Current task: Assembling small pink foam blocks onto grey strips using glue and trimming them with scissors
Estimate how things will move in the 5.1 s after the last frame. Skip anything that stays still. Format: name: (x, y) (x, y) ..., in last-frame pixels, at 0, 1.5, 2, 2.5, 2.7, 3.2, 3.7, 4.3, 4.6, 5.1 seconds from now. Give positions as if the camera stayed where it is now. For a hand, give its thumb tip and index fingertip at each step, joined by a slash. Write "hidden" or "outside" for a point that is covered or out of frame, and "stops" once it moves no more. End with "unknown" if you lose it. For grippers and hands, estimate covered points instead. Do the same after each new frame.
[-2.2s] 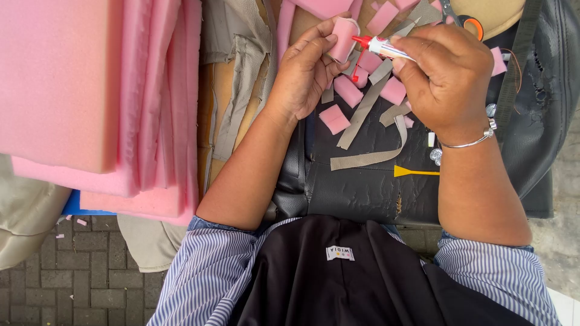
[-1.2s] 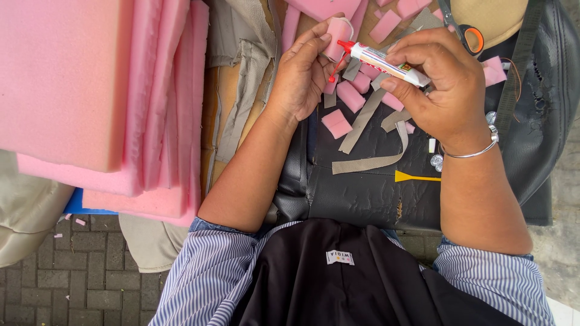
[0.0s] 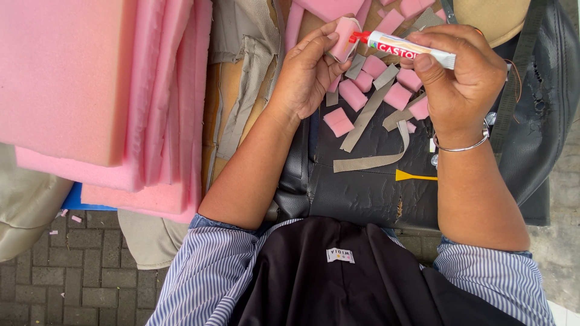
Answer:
Castol glue tube with red nozzle: (406, 50) (431, 45) (433, 52) (426, 34) (417, 42) (452, 24) (523, 11) (487, 44) (491, 38) (491, 38)
short grey fabric strip: (387, 75) (387, 75) (387, 75) (387, 75) (387, 75) (387, 75) (387, 75) (387, 75) (387, 75) (408, 33)
left hand: (336, 37)/(347, 21) (347, 62)/outside (350, 59)/outside (352, 54)/outside (355, 46)/outside (338, 47)/outside (343, 43)/outside (343, 40)/(324, 17) (332, 33)/(326, 24) (343, 40)/(349, 14)
right hand: (418, 49)/(415, 39) (427, 40)/(423, 35) (419, 43)/(410, 42) (447, 26)/(437, 29) (425, 35)/(422, 27) (466, 24)/(465, 13) (517, 12)/outside (513, 26)/(518, 42) (400, 73)/(403, 59) (419, 31)/(423, 43)

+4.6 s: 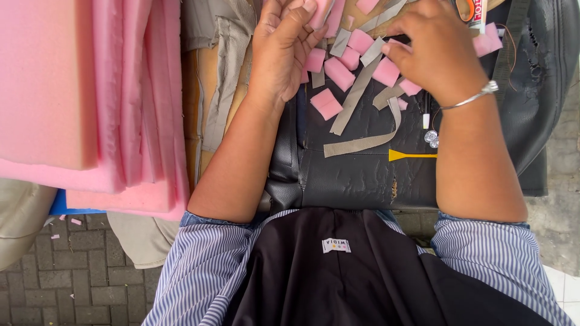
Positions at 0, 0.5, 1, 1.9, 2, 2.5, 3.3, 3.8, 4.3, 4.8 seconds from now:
small pink foam block with grey backing: (317, 11) (332, 8) (344, 20) (343, 19) (343, 18) (343, 21) (345, 20) (350, 25) (360, 22) (369, 8)
short grey fabric strip: (372, 52) outside (358, 5) (351, 11) (351, 12) (353, 17) (354, 21) (357, 27) (364, 26) (366, 24)
left hand: (309, 5)/outside (322, 13)/outside (337, 23)/(338, 4) (337, 25)/outside (336, 24)/outside (339, 25)/outside (339, 25)/(342, 5) (340, 27)/outside (358, 44)/(354, 16) (346, 24)/(340, 4)
right hand: (387, 46)/(389, 31) outside/(408, 10) (374, 14)/(373, 12) (374, 28)/(360, 19) (364, 33)/(355, 18) (361, 20)/(359, 0) (366, 19)/(359, 11) (378, 15)/outside (377, 20)/outside (376, 21)/outside

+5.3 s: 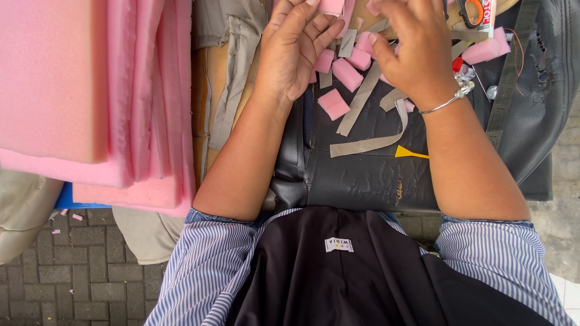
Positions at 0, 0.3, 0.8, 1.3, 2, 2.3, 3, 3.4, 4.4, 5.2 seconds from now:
small pink foam block with grey backing: (332, 5) (332, 8) (344, 16) (355, 25) (361, 20) (364, 22) (358, 25) (360, 28) (353, 12) (365, 18)
short grey fabric strip: (347, 43) (347, 43) outside (364, 17) (368, 15) (369, 22) (358, 24) (361, 28) hidden hidden
left hand: (313, 1)/(310, 1) (315, 1)/outside (333, 15)/(337, 1) (347, 20)/(354, 1) (346, 20)/outside (353, 28)/(358, 0) (353, 28)/(349, 10) (359, 32)/(353, 10) (351, 24)/(347, 2) (360, 35)/(359, 6)
right hand: (373, 34)/(375, 8) (350, 49)/(359, 29) outside/(411, 4) (381, 27)/(376, 29) (389, 14)/outside (376, 25)/(373, 10) (372, 29)/(370, 10) (377, 26)/(371, 12) (372, 31)/(375, 15) outside/(391, 3)

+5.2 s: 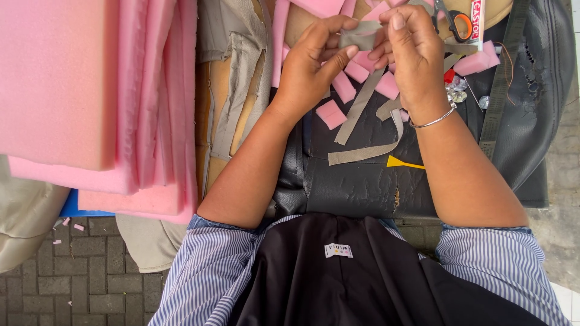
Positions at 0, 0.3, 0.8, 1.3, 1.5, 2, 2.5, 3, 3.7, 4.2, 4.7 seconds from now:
small pink foam block with grey backing: (360, 35) (355, 38) (353, 43) (353, 39) (358, 38) (357, 45) (346, 38) (332, 24) (320, 16) (326, 23) (325, 22)
scissors with black and orange handles: (444, 13) (444, 13) (444, 13) (444, 13) (444, 13) (444, 13) (444, 13) (441, 17) (359, 28) (355, 35) (370, 33)
left hand: (355, 50)/(354, 24) (352, 48)/(348, 27) (347, 43)/(345, 27) (351, 47)/(354, 18) (342, 35)/(347, 24) (353, 51)/(345, 22) (342, 37)/(329, 24) (329, 23)/outside (319, 19)/outside (327, 26)/outside (325, 26)/outside
right hand: (396, 17)/(384, 21) (372, 38)/(376, 29) (369, 38)/(369, 27) (354, 50)/(373, 5) (360, 51)/(378, 7) (364, 44)/(375, 14) (395, 23)/(393, 7) (433, 43)/(460, 14) (375, 65)/(374, 25) (379, 60)/(369, 30) (368, 54)/(380, 26)

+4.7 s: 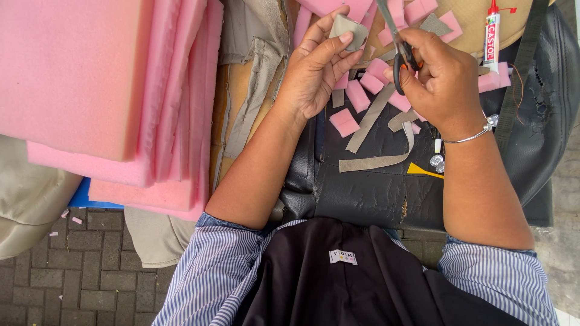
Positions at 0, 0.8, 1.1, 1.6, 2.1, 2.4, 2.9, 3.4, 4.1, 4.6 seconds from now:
small pink foam block with grey backing: (348, 34) (351, 29) (352, 33) (355, 32) (356, 34) (349, 27) (342, 32) (336, 28) (389, 56) (381, 52)
scissors with black and orange handles: (399, 45) (373, 54) (376, 52) (380, 55) (381, 57) (401, 50) (393, 61) (360, 125) stops
left hand: (348, 37)/(345, 9) (356, 43)/(343, 12) (359, 47)/(346, 17) (360, 47)/(348, 15) (361, 48)/(350, 19) (347, 34)/(336, 6) (331, 28)/(337, 16) (322, 24)/(324, 19) (380, 76)/(377, 36) (377, 70)/(366, 45)
right hand: (387, 66)/(401, 40) (362, 84)/(374, 62) (364, 80)/(377, 62) (366, 79)/(382, 70) (366, 79)/(384, 71) (382, 65)/(396, 48) (387, 77)/(415, 49) (382, 114)/(374, 111) (373, 76)/(414, 13) (382, 69)/(403, 17)

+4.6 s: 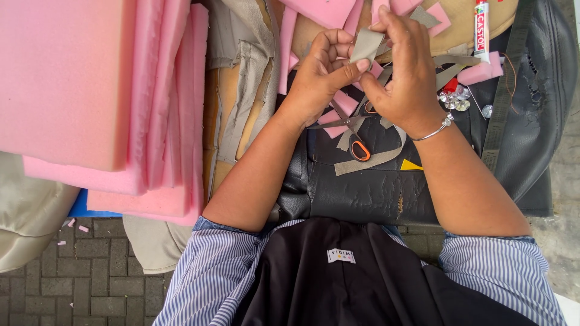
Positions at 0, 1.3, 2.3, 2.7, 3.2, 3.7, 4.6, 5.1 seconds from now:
small pink foam block with grey backing: (366, 48) (358, 48) (371, 50) (443, 12) (403, 28) hidden hidden hidden
grey fabric scrap: hidden hidden hidden hidden (321, 54) (327, 55) (339, 56) (362, 65)
left hand: (363, 66)/(351, 41) (359, 61)/(360, 46) (365, 67)/(354, 29) (360, 68)/(361, 42) (350, 94)/(366, 72) (323, 51)/(335, 36) (330, 50)/(331, 35) (349, 63)/(347, 55)
right hand: (368, 65)/(384, 12) (372, 49)/(369, 43) (381, 48)/(385, 29) (459, 2)/(458, 4) (417, 27)/(415, 32) (379, 78)/(392, 85) (384, 65)/(384, 57) (359, 74)/(362, 64)

